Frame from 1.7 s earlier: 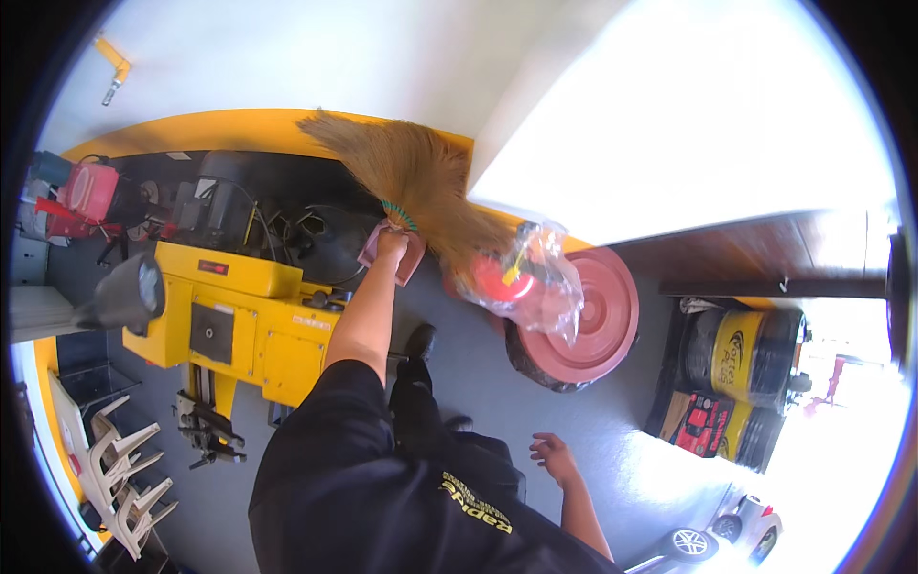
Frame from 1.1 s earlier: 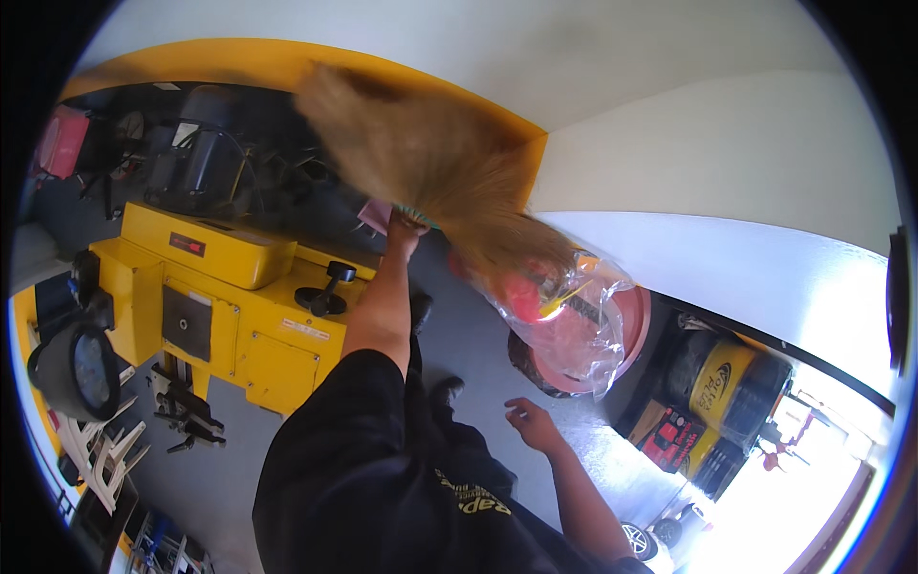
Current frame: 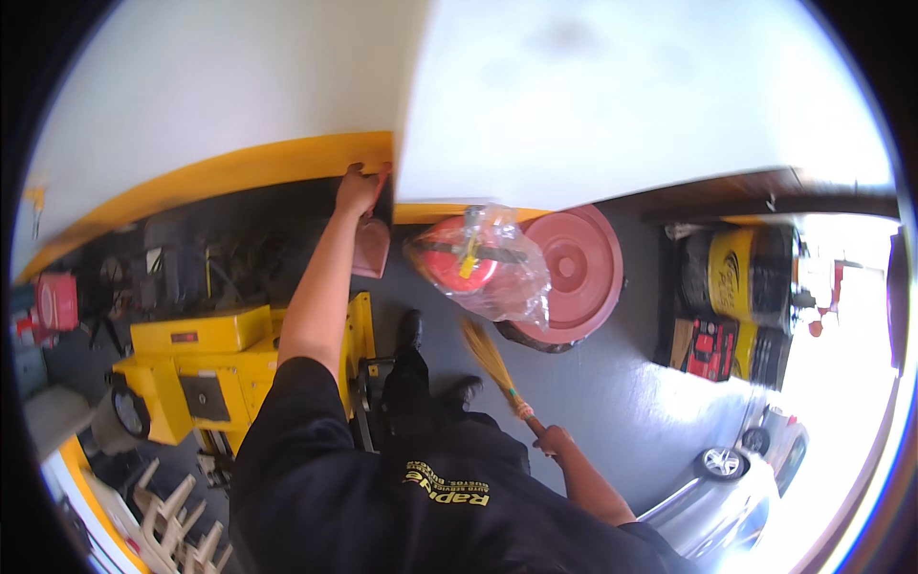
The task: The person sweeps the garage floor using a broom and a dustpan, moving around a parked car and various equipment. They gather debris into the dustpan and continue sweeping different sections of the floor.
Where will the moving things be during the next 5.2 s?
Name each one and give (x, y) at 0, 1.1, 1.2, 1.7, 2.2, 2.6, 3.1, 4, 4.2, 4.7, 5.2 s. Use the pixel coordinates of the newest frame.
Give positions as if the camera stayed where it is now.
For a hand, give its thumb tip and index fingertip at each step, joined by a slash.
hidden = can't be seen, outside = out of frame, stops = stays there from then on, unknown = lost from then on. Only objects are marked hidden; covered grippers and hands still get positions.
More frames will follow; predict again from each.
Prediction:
straw broom with yellow handle: (512, 393) (597, 443) (600, 437) (618, 415) (692, 324) (688, 289) (625, 311) (564, 446) (564, 411) (500, 493) (567, 504)
pink long-handled dustpan: (370, 247) (457, 324) (461, 319) (455, 321) (523, 398) (571, 419) (614, 452) (623, 491) (617, 488) (602, 481) (634, 457)
left hand: (383, 165)/(363, 169) (433, 321)/(422, 332) (432, 318)/(425, 329) (407, 344)/(404, 347) (468, 425)/(464, 427) (560, 512)/(555, 512) (620, 523)/(622, 522) (650, 513)/(651, 510) (649, 513)/(650, 508) (674, 510)/(673, 502) (736, 456)/(733, 452)
right hand: (534, 446)/(544, 446) (559, 492)/(555, 497) (566, 490)/(564, 494) (619, 482)/(618, 488) (686, 385)/(683, 388) (684, 330)/(681, 331) (636, 339)/(637, 339) (614, 417)/(614, 413) (612, 395)/(613, 391) (530, 471)/(532, 467) (603, 454)/(601, 451)

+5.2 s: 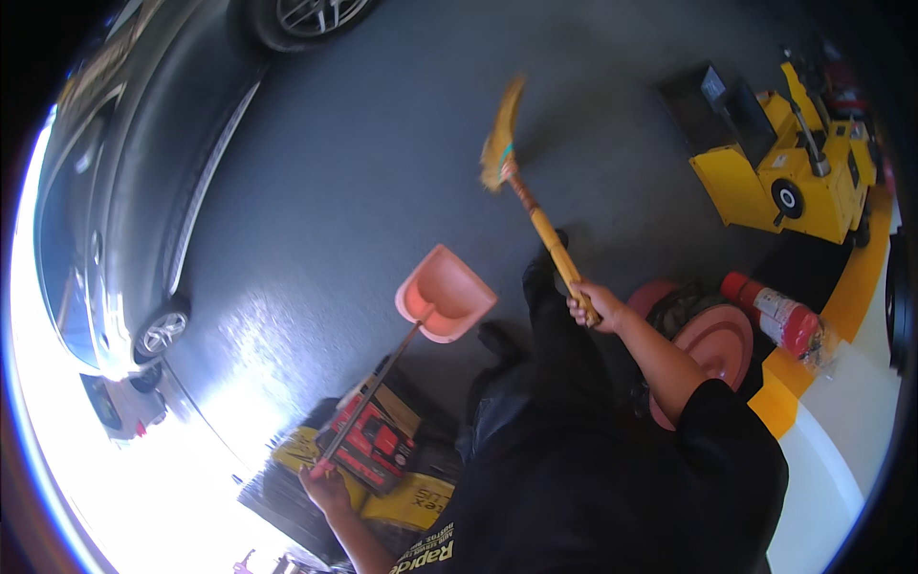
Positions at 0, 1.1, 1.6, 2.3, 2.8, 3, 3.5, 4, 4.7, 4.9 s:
straw broom with yellow handle: (509, 162) (441, 229) (385, 206) (286, 349) (291, 233) (264, 242) (256, 385) (262, 308) (225, 221) (196, 277)
pink long-handled dustpan: (442, 297) (405, 425) (381, 399) (252, 424) (230, 398) (226, 399) (211, 402) (216, 386) (203, 338) (198, 346)
left hand: (301, 465)/(312, 461) (381, 530)/(387, 523) (389, 509)/(394, 502) (285, 516)/(285, 505) (242, 493)/(243, 483) (237, 486)/(237, 478) (223, 489)/(220, 480) (200, 466)/(200, 460) (167, 435)/(168, 427) (169, 428)/(170, 420)
right hand: (573, 281)/(569, 280) (491, 247)/(496, 248) (472, 240)/(475, 221) (311, 308)/(317, 311) (310, 234)/(316, 234) (287, 247)/(292, 248) (268, 368)/(275, 371) (278, 298)/(284, 302) (245, 272)/(249, 256) (219, 309)/(221, 299)

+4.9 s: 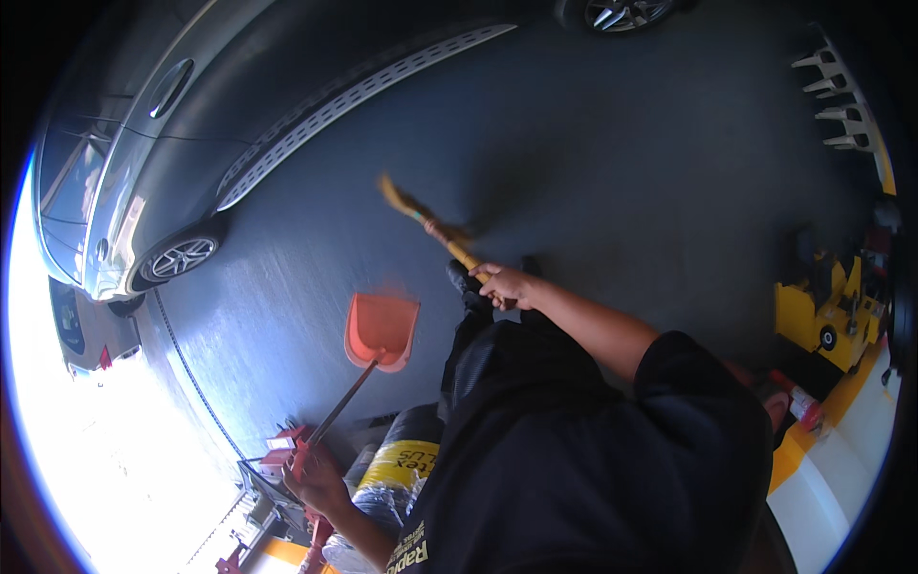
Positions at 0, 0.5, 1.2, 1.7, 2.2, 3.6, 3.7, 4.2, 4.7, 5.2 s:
straw broom with yellow handle: (426, 222) (339, 231) (527, 65) (627, 70) (553, 25) (654, 114) (648, 115) (719, 83) (734, 138) (742, 245)
pink long-handled dustpan: (380, 333) (354, 319) (467, 121) (529, 93) (549, 85) (625, 47) (623, 47) (645, 50) (674, 61) (729, 111)
left hand: (285, 468)/(292, 455) (269, 411)/(277, 404) (388, 189)/(379, 194) (430, 117)/(420, 126) (464, 88)/(444, 93) (576, 2)/(566, 1) (562, 1)/outside outside (645, 7)/(637, 2) (708, 37)/(704, 44)
right hand: (481, 293)/(471, 275) (373, 257)/(376, 258) (556, 86)/(552, 89) (635, 108)/(634, 108) (577, 56)/(575, 59) (691, 177)/(680, 187) (673, 163)/(668, 171) (703, 110)/(705, 112) (728, 202)/(727, 210) (732, 270)/(727, 275)

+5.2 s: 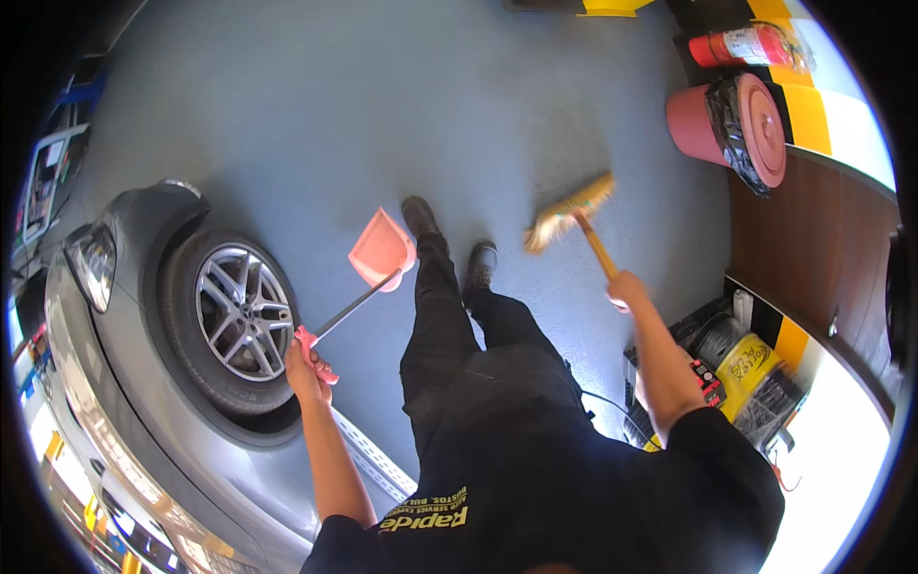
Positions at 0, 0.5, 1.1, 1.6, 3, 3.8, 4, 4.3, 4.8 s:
straw broom with yellow handle: (577, 212) (360, 96) (611, 95) (623, 62) (718, 36) (700, 25) (700, 37) (717, 41) (683, 28)
pink long-handled dustpan: (383, 251) (354, 158) (364, 127) (443, 66) (550, 10) (645, 29) (649, 24) (638, 16) (612, 26)
left hand: (292, 342)/(307, 339) (252, 292)/(263, 282) (292, 184)/(314, 195) (333, 123)/(357, 129) (496, 3)/(515, 21) (628, 2)/(640, 18) outside/(644, 11) (625, 3)/(637, 19) (603, 32)/(617, 51)
right hand: (613, 289)/(616, 290) (425, 165)/(427, 163) (711, 179)/(713, 177) (629, 90)/(632, 92) (747, 104)/(748, 113) (711, 64)/(709, 60) (719, 81)/(714, 78) (757, 109)/(751, 96) (706, 75)/(703, 70)

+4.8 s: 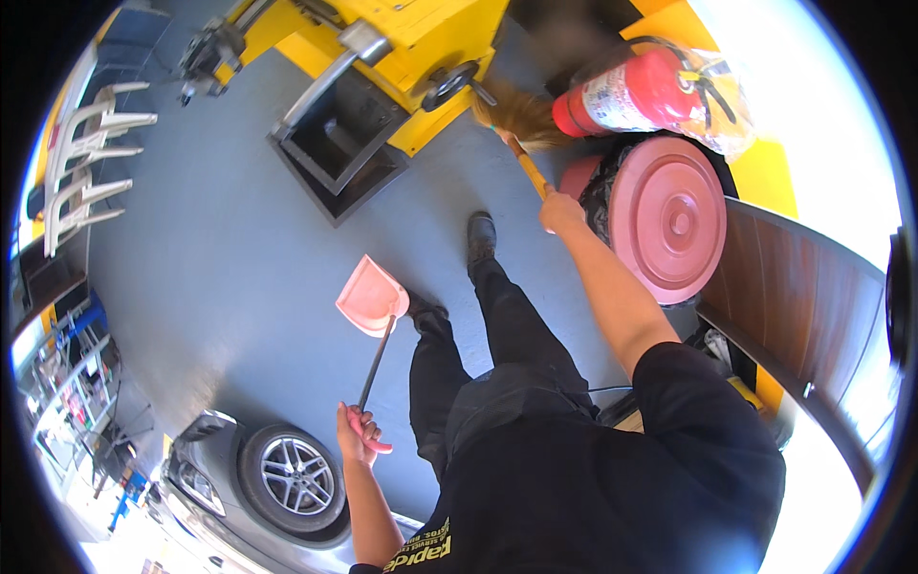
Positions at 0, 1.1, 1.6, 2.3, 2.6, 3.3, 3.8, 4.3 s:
straw broom with yellow handle: (505, 133) (220, 351) (242, 341) (163, 300) (161, 239) (105, 253) (140, 101) (103, 232)
pink long-handled dustpan: (373, 298) (309, 420) (307, 407) (236, 365) (202, 348) (172, 328) (136, 262) (121, 260)
left hand: (338, 403)/(356, 412) (359, 462)/(370, 460) (350, 447)/(361, 444) (269, 417)/(278, 415) (241, 410)/(250, 408) (191, 391)/(196, 390) (149, 337)/(154, 331) (131, 324)/(135, 322)
right hand: (552, 212)/(555, 190) (267, 339)/(263, 332) (295, 332)/(301, 327) (199, 272)/(206, 268) (180, 240)/(185, 234) (119, 214)/(126, 202) (149, 100)/(155, 97) (116, 228)/(119, 225)

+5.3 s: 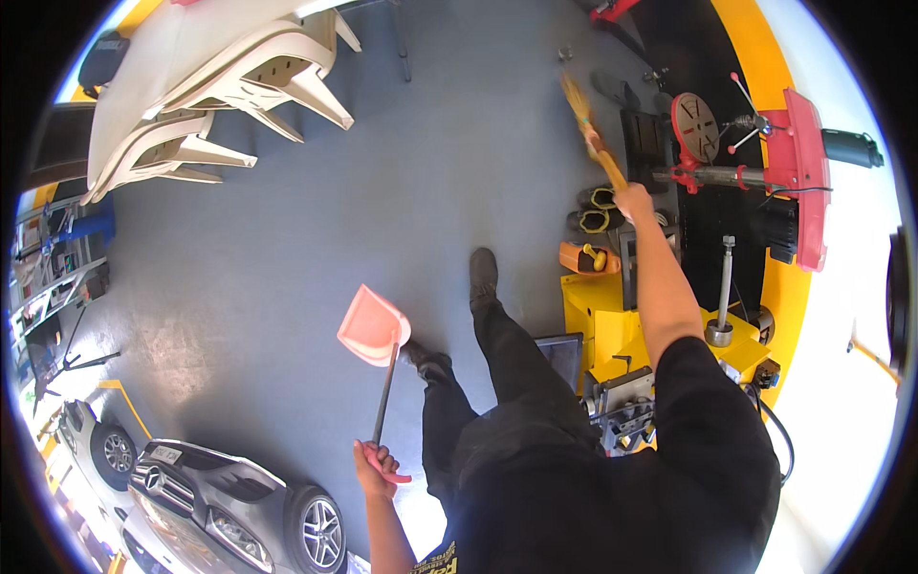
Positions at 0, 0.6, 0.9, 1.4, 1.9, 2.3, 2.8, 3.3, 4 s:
straw broom with yellow handle: (590, 133) (446, 123) (510, 8) outside (439, 72) (372, 152) (352, 197) (382, 248) (203, 312)
pink long-handled dustpan: (374, 327) (355, 314) (331, 328) (347, 263) (333, 200) (343, 302) (349, 379) (336, 399) (338, 425)
left hand: (353, 443)/(374, 450) (356, 409)/(375, 419) (351, 416)/(369, 425) (357, 376)/(380, 383) (366, 358)/(393, 357) (397, 401)/(420, 399) (387, 439)/(404, 438) (416, 465)/(429, 462) (389, 468)/(402, 464)
right hand: (621, 197)/(627, 196) (551, 195)/(552, 182) (601, 88)/(607, 74) (502, 17)/(507, 13) (504, 111)/(504, 98) (444, 168)/(445, 157) (513, 191)/(513, 171) (454, 235)/(451, 231) (249, 281)/(248, 278)

